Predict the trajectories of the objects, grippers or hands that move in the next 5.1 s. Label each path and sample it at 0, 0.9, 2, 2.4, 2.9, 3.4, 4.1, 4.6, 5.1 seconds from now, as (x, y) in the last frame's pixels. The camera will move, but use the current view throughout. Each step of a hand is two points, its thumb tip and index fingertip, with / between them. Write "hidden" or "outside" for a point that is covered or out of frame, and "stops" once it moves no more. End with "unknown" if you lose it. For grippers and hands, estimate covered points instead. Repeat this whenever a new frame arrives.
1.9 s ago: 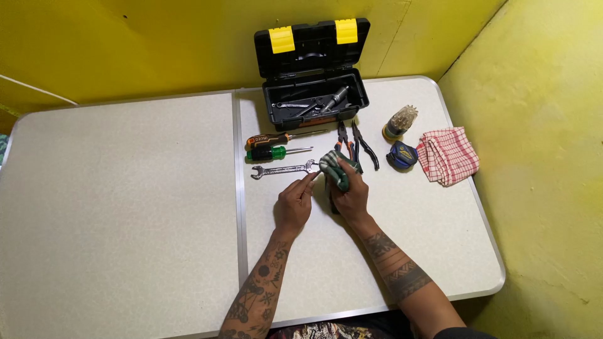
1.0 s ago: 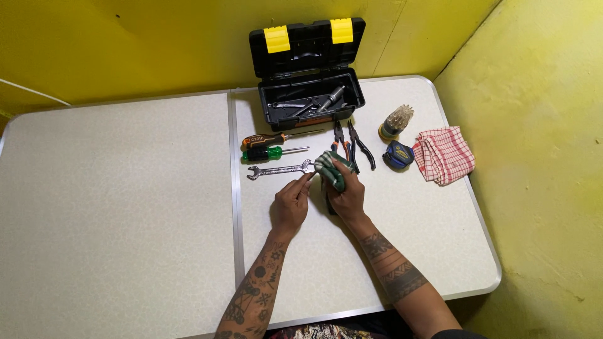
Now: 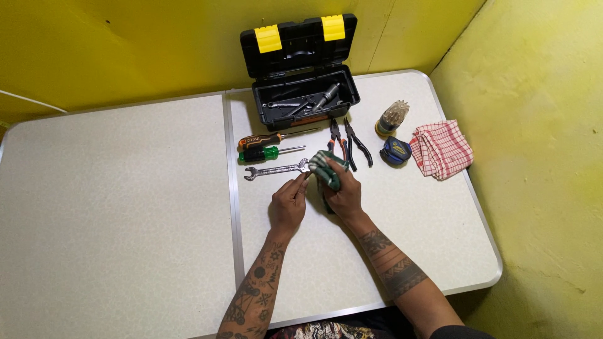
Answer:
right hand: (320, 178)/(325, 159) (321, 183)/(325, 165) (325, 171)/(335, 153) (327, 173)/(333, 155) (322, 179)/(327, 161) (318, 185)/(319, 166) (329, 171)/(337, 153) (320, 177)/(326, 159) (324, 175)/(330, 158)

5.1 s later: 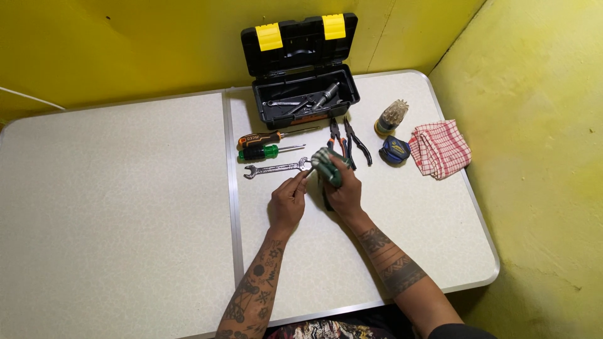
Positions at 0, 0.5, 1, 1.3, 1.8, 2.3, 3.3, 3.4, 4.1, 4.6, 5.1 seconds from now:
green and white striped cloth: (328, 169) (327, 168) (329, 167) (319, 175) (315, 176) (317, 175) (321, 171) (332, 166) (335, 164) (323, 172) (355, 151)
shiny silver open-end wrench: (308, 174) (307, 174) (307, 173) (303, 179) hidden hidden (306, 178) (310, 175) (303, 166) (307, 178) (330, 191)
left hand: (304, 180)/(309, 171) (303, 180)/(307, 172) (302, 180)/(307, 172) (301, 184)/(306, 176) (299, 190)/(304, 179) (300, 187)/(306, 178) (302, 184)/(309, 182) (306, 179)/(312, 171) (300, 175)/(298, 167) (303, 160)/(312, 156) (332, 192)/(336, 183)
right hand: (322, 174)/(329, 156) (321, 175)/(329, 156) (323, 172)/(331, 156) (316, 181)/(320, 163) (311, 185)/(314, 166) (313, 184)/(317, 163) (315, 177)/(321, 158) (325, 168)/(335, 150) (328, 165)/(343, 147) (312, 176)/(317, 157) (349, 146)/(357, 134)

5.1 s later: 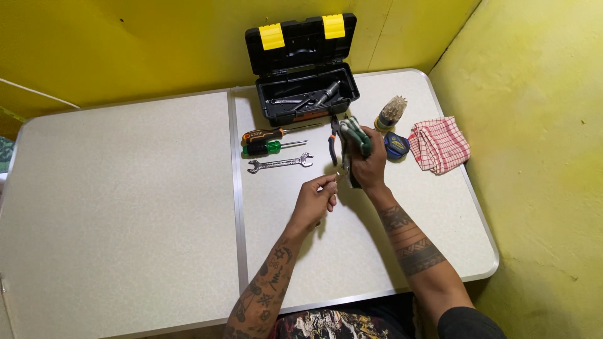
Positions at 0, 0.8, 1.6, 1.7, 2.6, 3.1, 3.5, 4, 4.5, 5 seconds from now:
green and white striped cloth: (355, 143) (359, 179) (321, 186) (319, 187) (318, 186) (313, 179) (309, 173) (337, 172) (350, 131) (340, 133)
shiny silver open-end wrench: (332, 184) (316, 181) (283, 183) (281, 183) (279, 187) (275, 188) (275, 178) (281, 178) stops
left hand: (334, 184)/(337, 176) (317, 186)/(322, 178) (290, 190)/(292, 180) (291, 190)/(292, 178) (287, 186)/(288, 175) (262, 199)/(249, 187) (258, 183)/(252, 175) (252, 157)/(251, 156) (306, 91)/(304, 90) (302, 104)/(300, 91)
right hand: (349, 138)/(357, 127) (350, 164)/(338, 166) (313, 178)/(318, 162) (312, 179)/(315, 162) (313, 178)/(318, 164) (300, 186)/(303, 170) (299, 181)/(301, 171) (331, 179)/(326, 161) (339, 128)/(348, 89) (336, 126)/(341, 92)

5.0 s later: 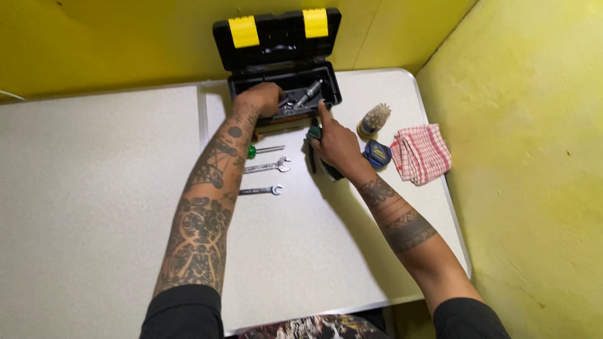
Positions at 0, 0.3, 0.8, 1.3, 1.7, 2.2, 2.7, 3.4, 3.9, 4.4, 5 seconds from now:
green and white striped cloth: (318, 146) (321, 147) (320, 146) (321, 147) (321, 147) (323, 148) (313, 179) (307, 188) (305, 188) (304, 191) (322, 182)
dark tarnished open-end wrench: hidden hidden hidden (291, 108) (290, 109) (287, 82) (300, 193) (297, 198) (295, 197) (293, 196) (301, 189)
left hand: (281, 111)/(280, 96) (279, 100)/(277, 103) (279, 106)/(275, 104) (277, 109)/(277, 99) (281, 110)/(282, 105) (271, 91)/(271, 89) (296, 191)/(307, 186) (291, 203)/(301, 191) stops
right hand: (315, 138)/(321, 101) (316, 140)/(324, 102) (317, 139)/(323, 101) (319, 139)/(324, 103) (319, 140)/(324, 103) (317, 136)/(321, 110) (301, 189)/(325, 167) (304, 200)/(308, 185) (302, 197)/(306, 181) (298, 201)/(305, 183) (314, 183)/(326, 171)

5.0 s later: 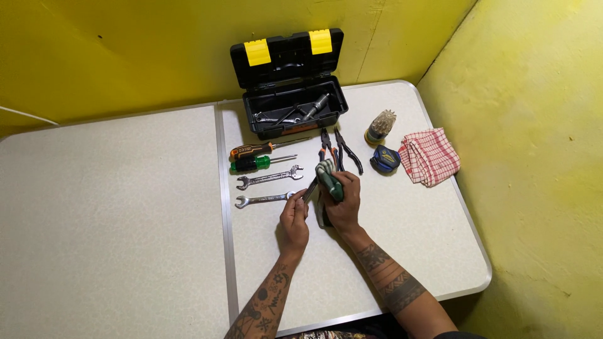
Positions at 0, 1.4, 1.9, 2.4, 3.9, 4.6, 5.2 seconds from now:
green and white striped cloth: (330, 183) (328, 186) (321, 191) (318, 193) (318, 191) (316, 183) (315, 188)
right hand: (322, 185)/(332, 172) (326, 189)/(334, 176) (322, 197)/(324, 180) (316, 199)/(319, 182) (309, 198)/(317, 180) (315, 187)/(312, 171) (309, 191)/(314, 180)

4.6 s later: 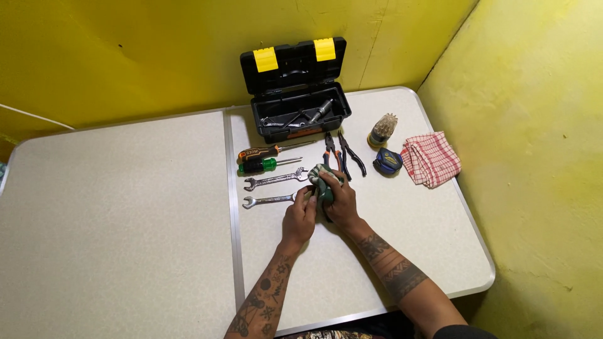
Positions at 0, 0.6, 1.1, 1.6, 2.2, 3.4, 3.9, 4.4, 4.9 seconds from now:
right hand: (322, 188)/(319, 172) (317, 192)/(321, 181) (317, 186)/(325, 181) (327, 181)/(332, 178) (332, 174)/(334, 175) (319, 179)/(319, 170) (327, 174)/(327, 164) stops

